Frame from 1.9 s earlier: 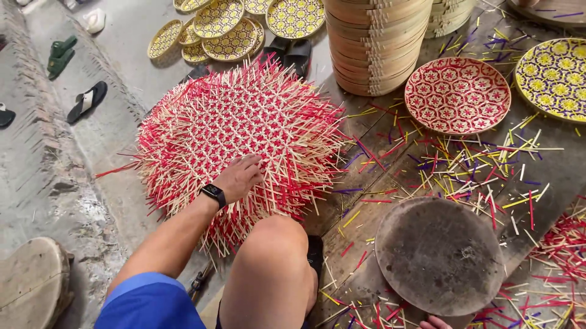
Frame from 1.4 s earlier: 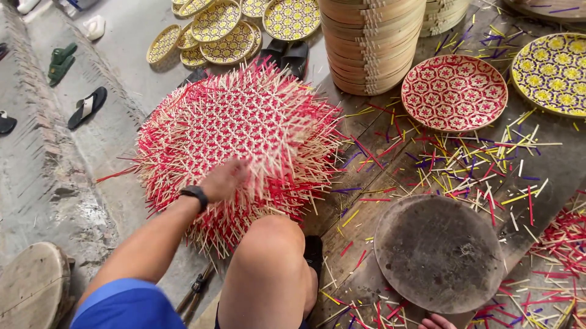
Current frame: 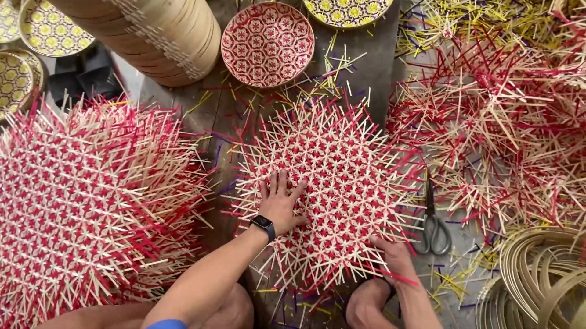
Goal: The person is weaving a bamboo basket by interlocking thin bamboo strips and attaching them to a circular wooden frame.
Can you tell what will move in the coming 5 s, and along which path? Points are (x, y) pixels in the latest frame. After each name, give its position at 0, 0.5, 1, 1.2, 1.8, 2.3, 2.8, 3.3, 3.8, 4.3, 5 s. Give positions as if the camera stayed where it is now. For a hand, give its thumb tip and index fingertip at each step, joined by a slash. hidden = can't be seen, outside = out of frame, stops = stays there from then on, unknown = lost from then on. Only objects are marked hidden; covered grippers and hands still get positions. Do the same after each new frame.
red and cream woven bamboo mat: (328, 194) (326, 194) (323, 194) (323, 193) (340, 186) (338, 183) (335, 192) stops
thin bamboo hoop: hidden hidden hidden hidden outside outside (453, 180) (370, 206) (358, 195) (346, 172) (336, 190)
left hand: (308, 222)/(303, 178) (295, 217)/(311, 172) (302, 231)/(312, 171) (302, 228)/(314, 171) (320, 217)/(331, 162) (322, 216)/(333, 162) (347, 114)/(370, 136) (293, 146)/(313, 164) (284, 148)/(293, 166) (272, 149)/(282, 161) (284, 182)/(279, 177)
right hand: (373, 238)/(373, 228) (355, 256)/(348, 254) (344, 260)/(337, 267) (352, 268)/(345, 282) outside outside (575, 280)/(553, 253) (463, 158)/(439, 171) (452, 168)/(431, 188) (431, 169)/(422, 175) (390, 192)/(394, 188)

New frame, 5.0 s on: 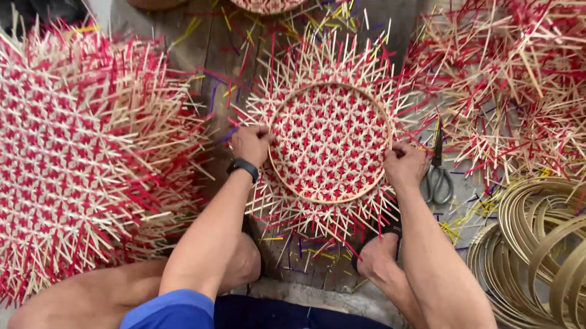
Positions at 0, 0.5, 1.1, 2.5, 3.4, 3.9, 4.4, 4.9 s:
thin bamboo hoop: (330, 143) (329, 141) (328, 140) (330, 144) (323, 147) stops
left hand: (272, 133)/(266, 127) (271, 133)/(264, 125) (274, 133)/(269, 128) (327, 88)/(330, 85) (332, 89)/(313, 100) (334, 84)/(310, 99) (303, 89)/(294, 92) (283, 88)/(285, 94)
right hand: (387, 146)/(391, 141) (388, 149)/(392, 145) (386, 146)/(390, 143) (284, 201)/(294, 169) (358, 92)/(363, 88) (374, 101)/(370, 121) (363, 101)/(360, 119) (465, 119)/(418, 94)

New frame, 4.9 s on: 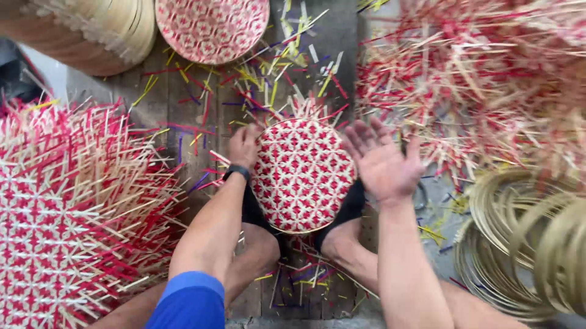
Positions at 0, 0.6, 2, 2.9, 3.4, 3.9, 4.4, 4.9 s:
red and cream woven bamboo mat: (302, 175) (288, 179) (296, 197) (293, 188) (296, 189) (300, 189) (289, 188) (294, 188)
thin bamboo hoop: (302, 176) (288, 179) (298, 194) (294, 185) (299, 188) (302, 188) (292, 187) (296, 189)
large metal scissors: (418, 192) (418, 192) (386, 182) (358, 203) (358, 177) (345, 172) (343, 167) (343, 172)
left hand: (252, 127)/(255, 131) (229, 169)/(221, 167) (280, 182)/(259, 142) (318, 206)/(301, 153) (316, 208)/(297, 155) (308, 218)/(310, 161) (314, 164)/(260, 160) (321, 180)/(273, 157)
right hand: (422, 135)/(374, 119) (391, 185)/(385, 171) (385, 199)/(392, 195) (354, 218)/(373, 207) (360, 192)/(378, 176) (356, 180)/(372, 168) (355, 180)/(361, 157) (355, 184)/(367, 167)

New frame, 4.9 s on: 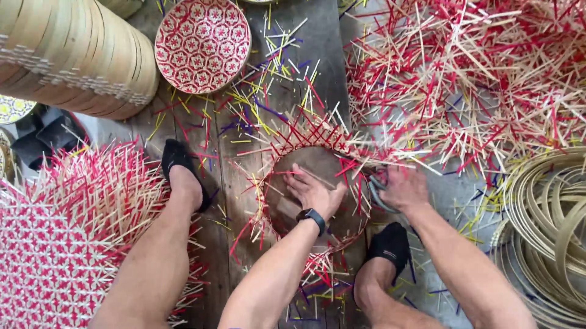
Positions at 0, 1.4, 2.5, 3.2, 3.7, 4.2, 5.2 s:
red and cream woven bamboo mat: (313, 196) (314, 203) (310, 199) (308, 195) (309, 196) (308, 198) (306, 206)
round wooden mold with two handles: (316, 196) (313, 203) (310, 199) (308, 194) (309, 197) (308, 199) (308, 208)
thin bamboo hoop: (316, 197) (313, 203) (310, 199) (308, 194) (309, 197) (308, 199) (308, 208)
large metal scissors: (370, 175) (373, 183) (379, 181) (362, 172) (377, 174) (391, 179) (368, 191)
left hand: (341, 187)/(290, 169) (343, 216)/(321, 162) (325, 228)/(332, 179) (313, 227)/(337, 202) (309, 232)/(334, 220) (312, 240)/(325, 235) (338, 211)/(295, 176)
right hand: (383, 187)/(394, 167) (383, 187)/(393, 179) (391, 185)/(399, 173) (371, 172)/(379, 153) (383, 187)/(391, 155) (396, 190)/(403, 187) (373, 188)/(381, 169)

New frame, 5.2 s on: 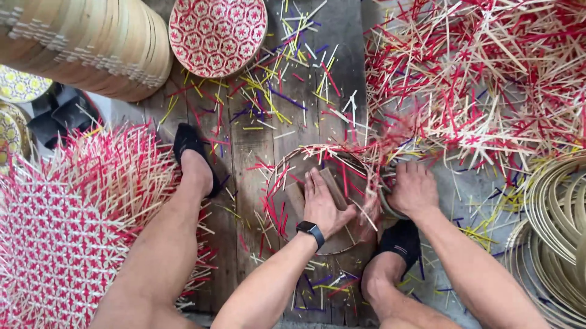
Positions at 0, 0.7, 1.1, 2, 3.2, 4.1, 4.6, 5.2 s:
large metal scissors: (386, 187) (391, 185) hidden hidden (446, 171) stops
left hand: (354, 206)/(311, 168) (339, 224)/(324, 169) (332, 231)/(333, 177) (333, 229)/(346, 186) (336, 135)/(327, 139) (294, 135)/(293, 136) (286, 176)/(280, 173) (277, 223)/(285, 222)
right hand: (391, 185)/(402, 165) (414, 178)/(414, 173) (410, 177)/(404, 167) (560, 148)/(561, 149) (401, 197)/(411, 187) (382, 205)/(392, 201) (380, 208)/(383, 205) (378, 210)/(377, 208)

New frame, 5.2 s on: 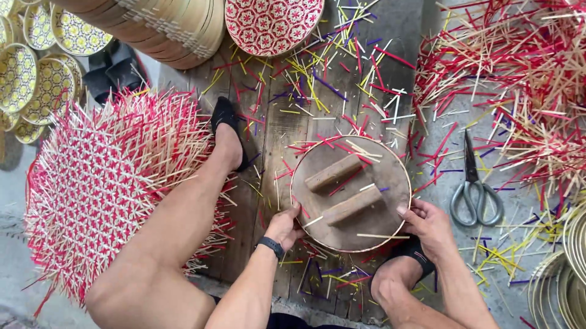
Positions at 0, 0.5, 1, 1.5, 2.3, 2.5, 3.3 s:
red and cream woven bamboo mat: hidden hidden hidden (356, 143) (308, 118) (319, 128) (364, 166)
round wooden mold with two handles: (351, 194) (344, 175) (345, 175) (371, 155) (391, 201) (369, 182) hidden
thin bamboo hoop: (351, 194) (344, 175) (345, 175) (360, 147) (309, 118) (320, 128) (364, 165)
left hand: (297, 203)/(305, 205) (319, 213)/(321, 213) (329, 214)/(326, 210) (344, 187)/(336, 163) (247, 87)/(260, 97) (249, 90)/(264, 104) (363, 176)/(357, 150)
right hand: (401, 210)/(400, 207) (382, 211)/(379, 213) (398, 205)/(397, 218) (342, 189)/(356, 168) (416, 222)/(407, 206) (393, 205)/(382, 198) (410, 214)/(406, 212)

